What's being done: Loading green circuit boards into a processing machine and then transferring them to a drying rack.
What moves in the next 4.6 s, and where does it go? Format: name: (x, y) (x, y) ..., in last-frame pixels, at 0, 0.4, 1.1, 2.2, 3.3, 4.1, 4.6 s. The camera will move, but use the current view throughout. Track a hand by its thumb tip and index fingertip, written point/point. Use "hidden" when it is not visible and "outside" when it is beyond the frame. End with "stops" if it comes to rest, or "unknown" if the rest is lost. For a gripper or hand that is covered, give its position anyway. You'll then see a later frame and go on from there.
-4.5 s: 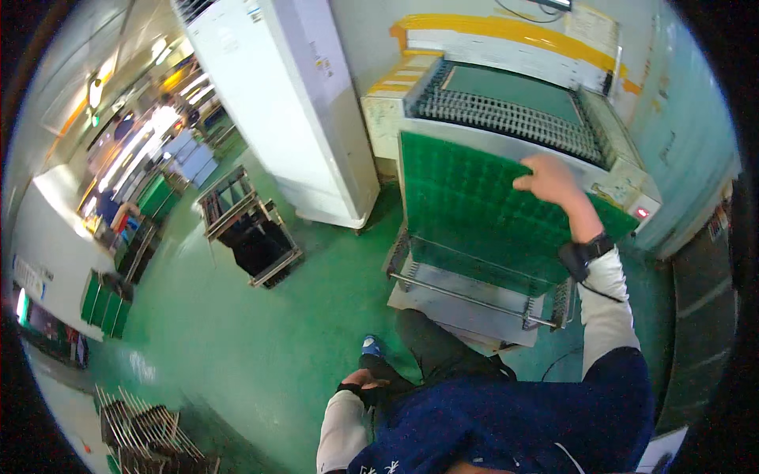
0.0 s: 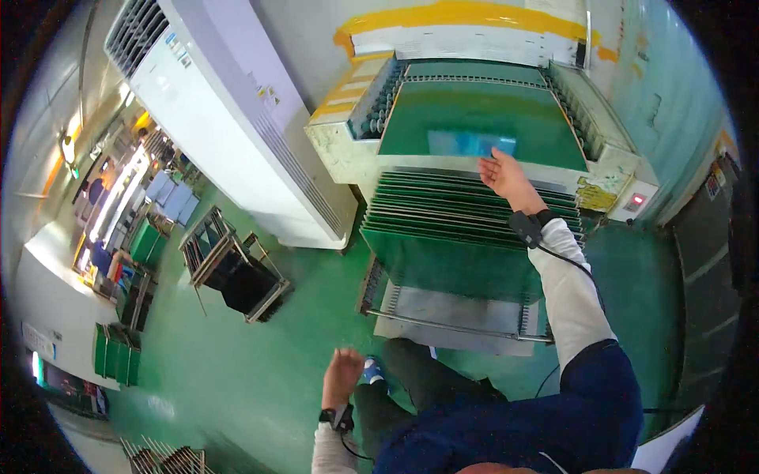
green circuit board: (480, 121) (456, 113) stops
green circuit board: (460, 265) (460, 265) (460, 265) (451, 264) (439, 268) stops
left hand: (339, 348)/(349, 353) (351, 403)/(361, 405) (357, 398)/(366, 400) stops
right hand: (492, 148)/(484, 157) (484, 142)/(474, 153) (462, 240)/(462, 233) (453, 257)/(460, 248) (457, 252)/(462, 233) stops

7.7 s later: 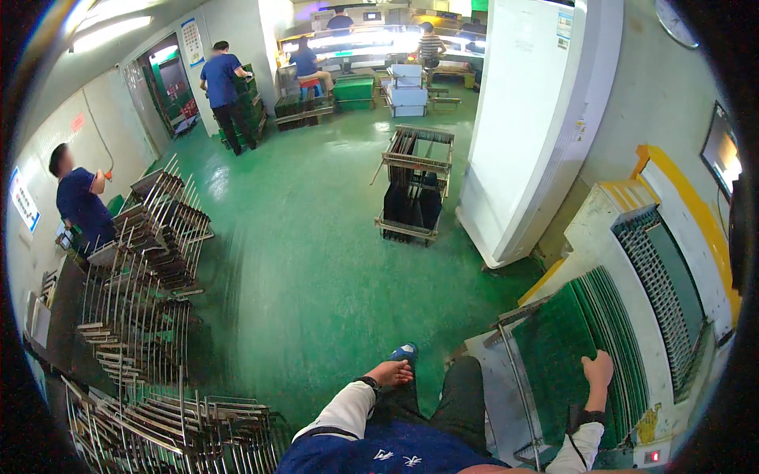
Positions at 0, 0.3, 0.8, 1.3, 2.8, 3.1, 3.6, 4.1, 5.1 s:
green circuit board: (557, 359) (557, 359) (559, 358) (558, 358) (572, 353) (616, 334) (678, 277) (669, 313) (680, 308)
left hand: (406, 361)/(409, 369) (406, 361)/(409, 369) (405, 361)/(408, 369) (405, 361)/(408, 369) (405, 360)/(409, 367) (408, 360)/(411, 367) (402, 361)/(406, 368) (395, 357)/(399, 365) (390, 356)/(392, 363)
right hand: (586, 359)/(597, 356) (587, 359)/(597, 355) (586, 360)/(599, 353) (584, 361)/(600, 353) (607, 353)/(617, 343) (663, 350)/(674, 335) (692, 363)/(694, 352) (661, 350)/(657, 349) (660, 321)/(663, 322)

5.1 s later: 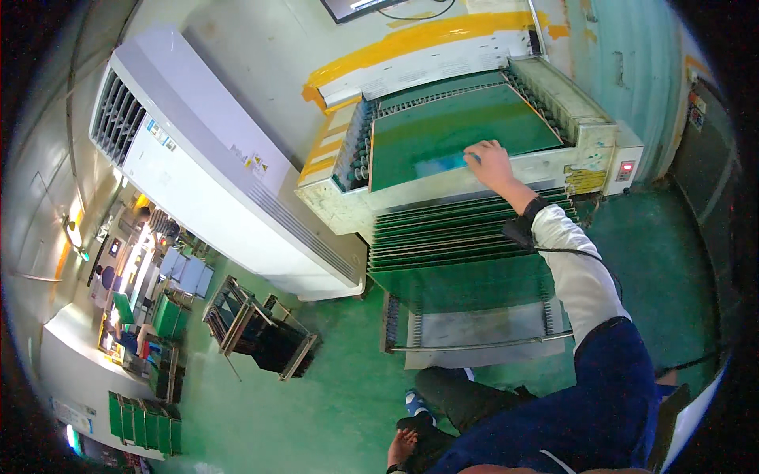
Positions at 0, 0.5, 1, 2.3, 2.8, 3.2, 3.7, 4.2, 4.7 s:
green circuit board: (460, 133) (452, 126) (460, 123) (414, 158) stops
right hand: (466, 160)/(470, 153) (448, 165)/(451, 150) (460, 162)/(462, 145) (472, 295)/(464, 273) (468, 268)/(468, 254) (469, 269)/(469, 252) (467, 267)/(469, 246) stops

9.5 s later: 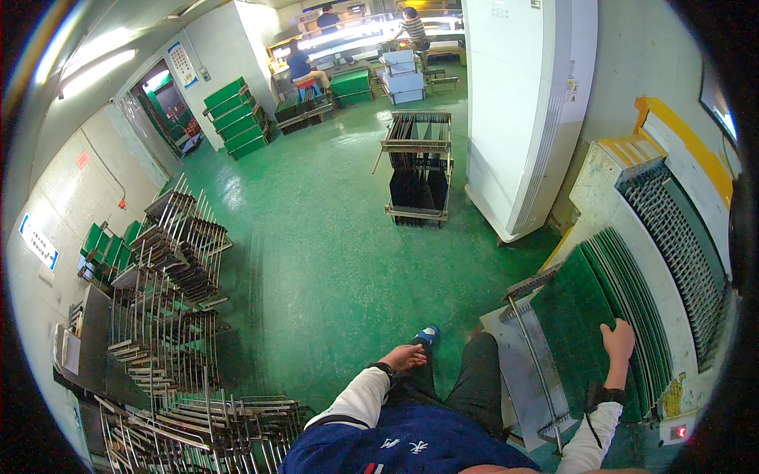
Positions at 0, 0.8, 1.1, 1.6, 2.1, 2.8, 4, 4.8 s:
green circuit board: (575, 322) (576, 322) (575, 322) (583, 320) (652, 276) (681, 263) (693, 253) (692, 254)
right hand: (606, 329)/(619, 322) (607, 329)/(619, 323) (606, 328)/(619, 321) (622, 318)/(635, 307) (706, 296)/(706, 293) (685, 304)/(683, 306) (675, 273)/(682, 270) (675, 272)/(684, 269)

